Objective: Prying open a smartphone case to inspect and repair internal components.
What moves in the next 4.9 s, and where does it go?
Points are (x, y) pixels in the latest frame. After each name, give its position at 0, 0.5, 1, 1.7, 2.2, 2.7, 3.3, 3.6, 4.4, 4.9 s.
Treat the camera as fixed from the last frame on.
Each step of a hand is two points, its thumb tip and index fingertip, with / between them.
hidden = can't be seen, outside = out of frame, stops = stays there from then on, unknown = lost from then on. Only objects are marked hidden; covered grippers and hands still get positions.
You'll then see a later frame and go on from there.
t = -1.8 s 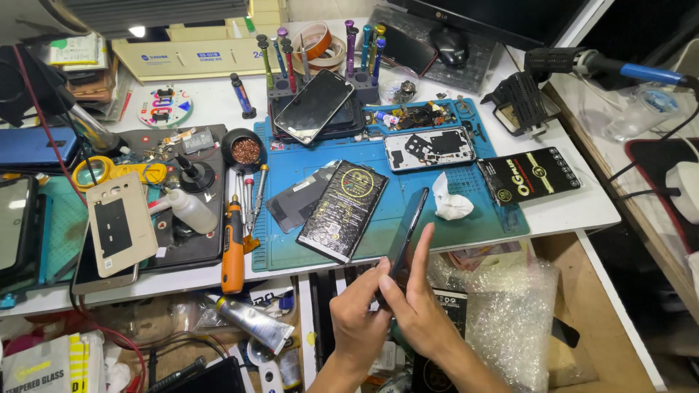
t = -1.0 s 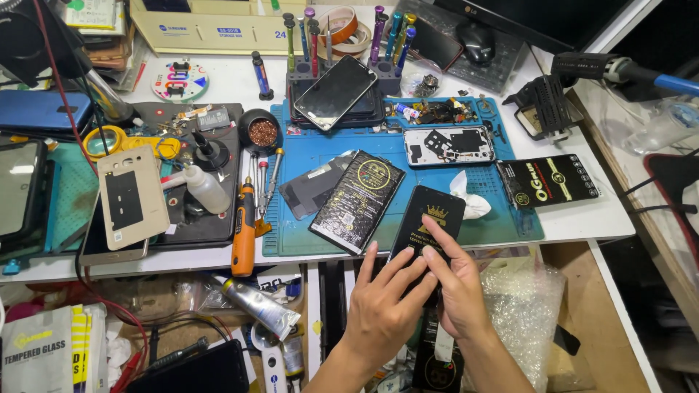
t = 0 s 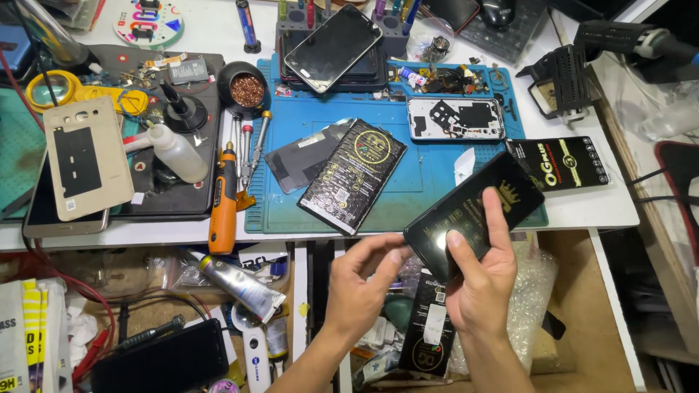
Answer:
black smartphone with gold-printed screen film: (474, 216) (474, 218) (448, 225) (446, 226) (453, 225) (466, 224) (471, 223) (472, 221) (432, 223) (430, 232)
left hand: (401, 255)/(404, 241) (425, 277)/(421, 275) (411, 268)/(416, 280) (417, 271)/(412, 283) (418, 273)/(423, 280) (427, 281)/(427, 287) (424, 274)/(418, 293) (423, 273)/(420, 289) (419, 274)/(382, 209) (406, 286)/(396, 208)
right hand: (452, 235)/(491, 194) (449, 243)/(495, 197) (436, 239)/(468, 197) (437, 242)/(468, 198) (446, 240)/(476, 198) (452, 239)/(490, 201) (449, 244)/(496, 205) (446, 243)/(494, 201) (421, 255)/(424, 213) (421, 262)/(416, 233)

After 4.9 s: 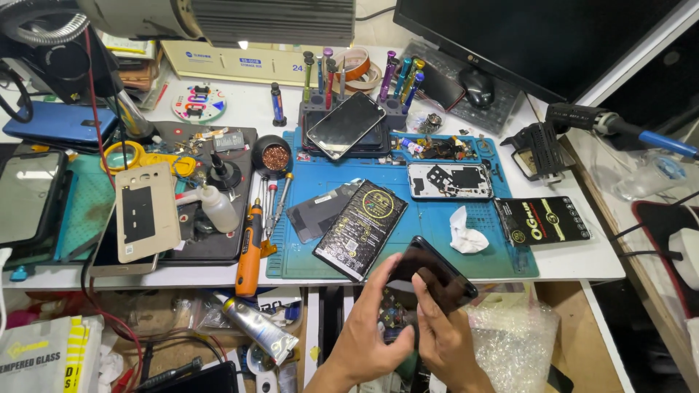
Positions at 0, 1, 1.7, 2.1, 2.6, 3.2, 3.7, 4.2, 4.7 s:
black smartphone with gold-printed screen film: (428, 279) (378, 307) (394, 291) (415, 273) (405, 274) (420, 290) (429, 317) (428, 324) (420, 291)
left hand: (408, 327)/(398, 258) (354, 292)/(380, 263) (377, 294)/(370, 244) (420, 328)/(381, 255) (426, 320)/(378, 249) (433, 347)/(401, 260) (425, 344)/(394, 285) (429, 349)/(394, 291) (435, 345)/(388, 260)
right hand: (423, 308)/(417, 281) (397, 317)/(365, 303) (401, 323)/(385, 293) (415, 294)/(407, 259) (414, 307)/(447, 250) (415, 338)/(403, 290) (405, 332)/(403, 291) (417, 377)/(399, 339) (412, 307)/(396, 292)

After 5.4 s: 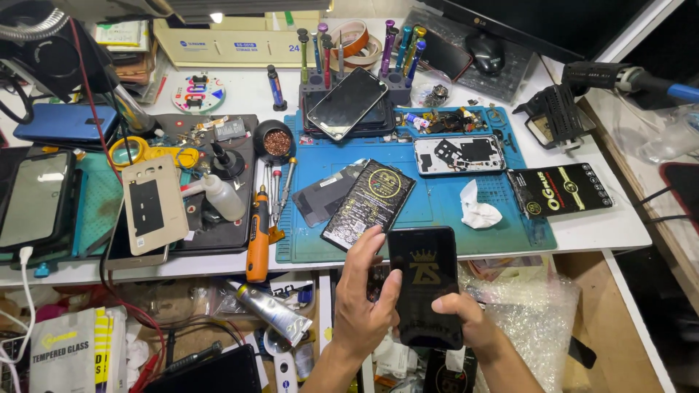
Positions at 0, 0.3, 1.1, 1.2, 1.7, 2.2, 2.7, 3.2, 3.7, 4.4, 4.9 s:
black smartphone with gold-printed screen film: (425, 286) (423, 295) (407, 295) (407, 294) (412, 297) (414, 310) (413, 307) (415, 302) stops
left hand: (395, 272)/(383, 238) (388, 274)/(387, 248) (363, 259)/(371, 252) (363, 257)/(371, 253) (372, 261)/(375, 258) (382, 296)/(384, 288) (383, 272)/(387, 265) (379, 260)/(386, 249) (376, 254)/(383, 244) (376, 251)/(381, 238) (377, 249)/(382, 236)
right hand: (438, 305)/(411, 303) (429, 316)/(401, 304) (406, 309)/(388, 286) (406, 307)/(387, 293) (410, 314)/(387, 296) (419, 345)/(391, 309) (455, 289)/(381, 306) (442, 273)/(378, 299) (448, 266)/(377, 292) (418, 289)/(382, 307) (418, 309)/(379, 298)

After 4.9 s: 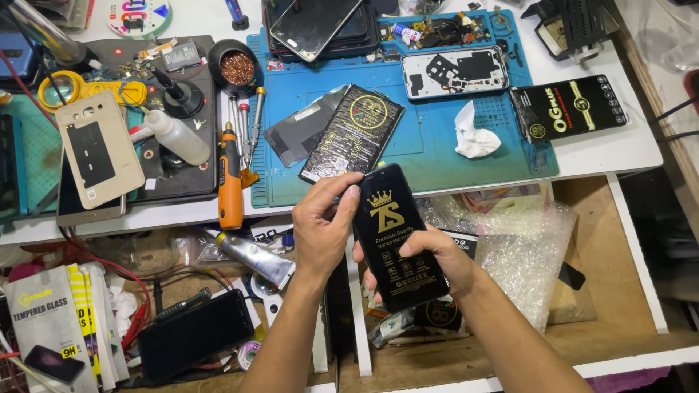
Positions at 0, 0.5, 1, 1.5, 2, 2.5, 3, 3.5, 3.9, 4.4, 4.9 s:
black smartphone with gold-printed screen film: (396, 238) (402, 232) (446, 202) (443, 203) (425, 213) (399, 257) (403, 255) (390, 255) (391, 267) (364, 309) (378, 263)
left hand: (354, 187)/(360, 172) (354, 190)/(347, 163) (437, 253)/(437, 241) (422, 244)/(436, 245) (374, 221)/(363, 184) (358, 238)/(382, 214) (365, 234)/(378, 225) (366, 219)/(373, 209) (347, 251)/(361, 205) (323, 314)/(367, 229) (345, 230)/(355, 232)
right hand: (399, 249)/(358, 240) (402, 240)/(363, 233) (450, 208)/(407, 188) (445, 208)/(405, 189) (413, 234)/(449, 158) (389, 275)/(430, 217) (399, 274)/(407, 226) (389, 281)/(416, 205) (396, 285)/(423, 224) (392, 280)/(348, 265) (379, 290)/(404, 209)

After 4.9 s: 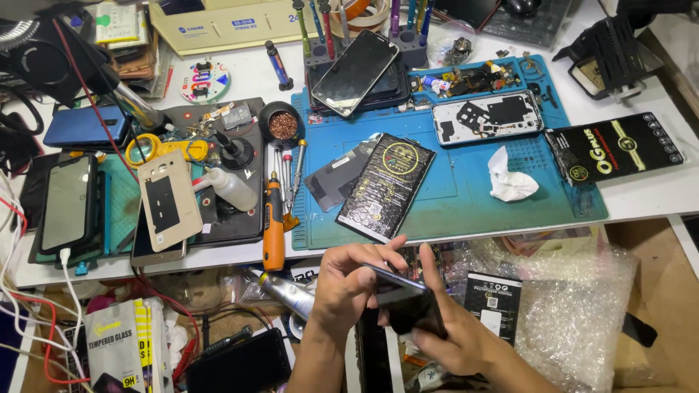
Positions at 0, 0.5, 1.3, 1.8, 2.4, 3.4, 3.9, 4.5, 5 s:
black smartphone with gold-printed screen film: (406, 306) (404, 302) (419, 282) (433, 272) (438, 257) (456, 244) (422, 272) (414, 283) (411, 274)
left hand: (371, 274)/(382, 275) (379, 262)/(376, 266) (410, 252)/(409, 242) (430, 266)/(422, 270) (424, 262)/(383, 199) (425, 256)/(408, 217) (367, 252)/(376, 202) (382, 258)/(391, 209) (382, 239)/(383, 205)
right hand: (409, 333)/(432, 251) (405, 321)/(423, 238) (425, 304)/(413, 263) (441, 289)/(429, 262) (438, 279)/(468, 201) (449, 264)/(429, 244) (422, 295)/(451, 222) (416, 307)/(445, 235) (411, 297)/(438, 228)

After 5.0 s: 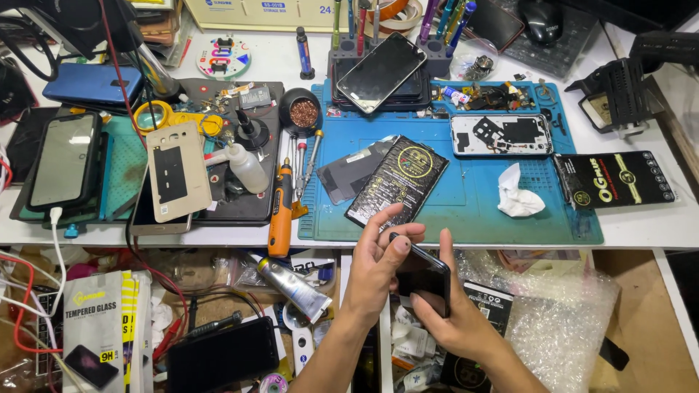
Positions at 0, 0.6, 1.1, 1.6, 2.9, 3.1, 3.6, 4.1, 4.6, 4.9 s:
black smartphone with gold-printed screen film: (422, 277) (519, 247) (491, 256) (491, 255) (522, 255) (521, 253) (517, 254) (498, 252) stops
left hand: (405, 239)/(402, 207) (459, 282)/(450, 248) (473, 298)/(486, 301) (474, 299)/(489, 305) (473, 304)/(473, 281) (467, 299)/(461, 290) (462, 301)/(454, 297) (457, 285)/(429, 314) (469, 291)/(446, 280) (470, 289)/(485, 298)
right hand: (415, 301)/(450, 236) (517, 245)/(493, 221) (482, 254)/(448, 239) (482, 254)/(450, 238) (528, 253)/(504, 210) (526, 254)/(494, 204) (525, 256)/(487, 204) (499, 254)/(473, 228) (493, 252)/(468, 233) (490, 252)/(456, 235)

